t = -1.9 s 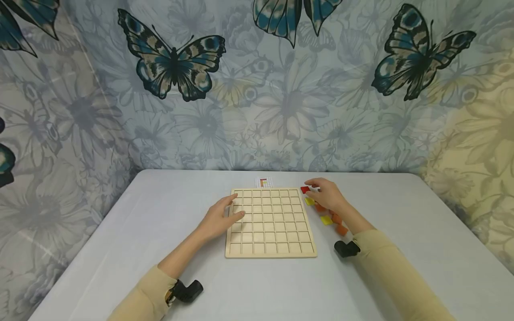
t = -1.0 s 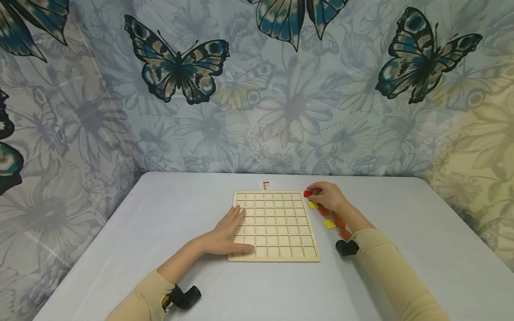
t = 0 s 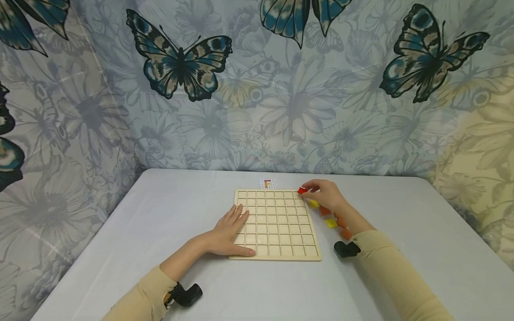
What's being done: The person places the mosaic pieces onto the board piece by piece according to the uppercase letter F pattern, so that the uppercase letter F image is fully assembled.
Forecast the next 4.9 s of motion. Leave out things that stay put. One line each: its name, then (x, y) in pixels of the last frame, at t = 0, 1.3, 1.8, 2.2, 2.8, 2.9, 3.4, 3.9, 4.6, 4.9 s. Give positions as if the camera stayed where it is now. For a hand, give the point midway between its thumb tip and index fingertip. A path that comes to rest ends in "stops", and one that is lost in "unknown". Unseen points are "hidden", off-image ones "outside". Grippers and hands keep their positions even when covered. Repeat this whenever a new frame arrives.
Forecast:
red square mosaic tile: (302, 191) (264, 203) stops
right hand: (309, 191) (270, 203) (268, 202) (268, 203) (287, 197) (292, 196) (320, 195) (329, 200) stops

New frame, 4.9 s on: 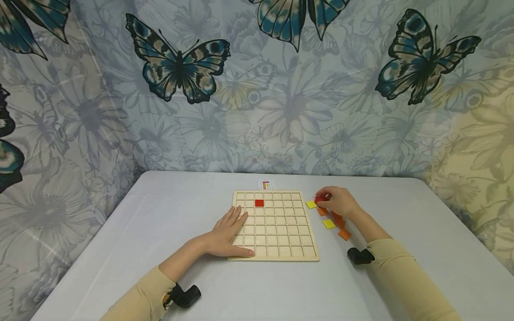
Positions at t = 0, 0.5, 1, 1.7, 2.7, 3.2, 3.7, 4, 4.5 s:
red square mosaic tile: (320, 200) (311, 198) (291, 198) (273, 202) stops
right hand: (325, 200) (317, 198) (297, 198) (278, 203) (282, 198) (305, 193) (325, 196) (330, 200) (331, 200)

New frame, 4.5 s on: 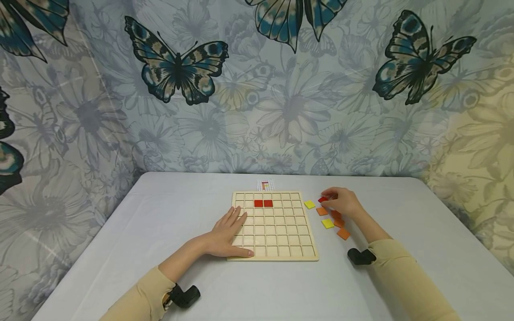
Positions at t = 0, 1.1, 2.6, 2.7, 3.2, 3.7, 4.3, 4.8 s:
red square mosaic tile: (324, 200) (297, 200) (278, 203) stops
right hand: (330, 200) (303, 199) (286, 200) (287, 199) (303, 197) (322, 204) (327, 212) (325, 209)

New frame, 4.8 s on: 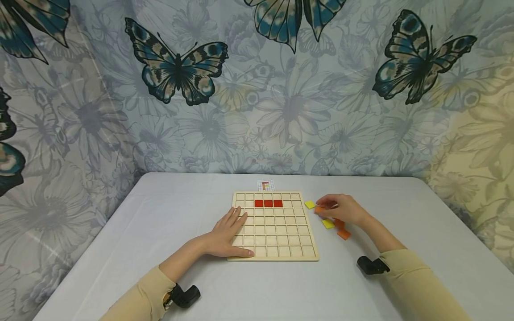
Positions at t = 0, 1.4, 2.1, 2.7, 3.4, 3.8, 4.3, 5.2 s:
orange square mosaic tile: (319, 210) (280, 213) (269, 213) (265, 213) (261, 212) stops
right hand: (325, 209) (287, 214) (275, 214) (271, 215) (269, 213) (270, 212) (287, 212) (325, 212)

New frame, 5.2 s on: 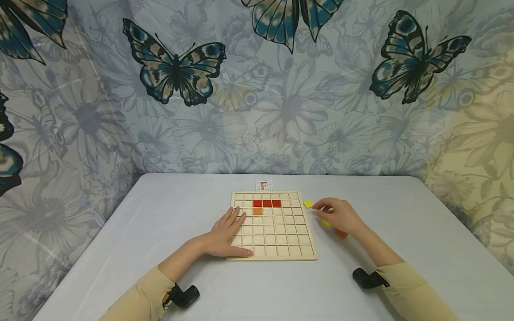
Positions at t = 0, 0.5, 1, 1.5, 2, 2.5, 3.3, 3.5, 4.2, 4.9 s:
orange square mosaic tile: (331, 213) (331, 212) (327, 212) (325, 211) (310, 210) (297, 212) (277, 216) (273, 217) (262, 220) (258, 219)
right hand: (323, 211) (334, 212) (330, 213) (328, 211) (315, 210) (301, 213) (282, 216) (277, 218) (267, 220) (263, 219)

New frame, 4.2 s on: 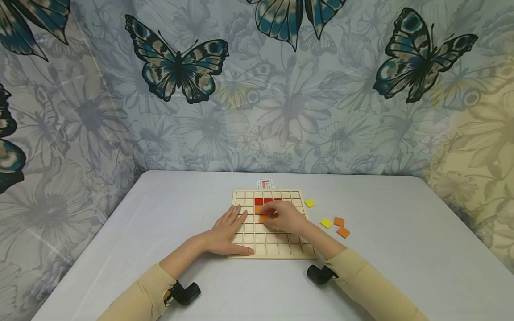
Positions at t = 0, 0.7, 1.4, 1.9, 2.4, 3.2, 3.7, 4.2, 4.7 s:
orange square mosaic tile: (339, 221) (339, 221) (339, 221) hidden hidden (339, 222) (339, 220) (331, 219) (316, 220)
right hand: (269, 219) (265, 218) (279, 216) (305, 214) (321, 217) (342, 221) (342, 221) (336, 219) (319, 220)

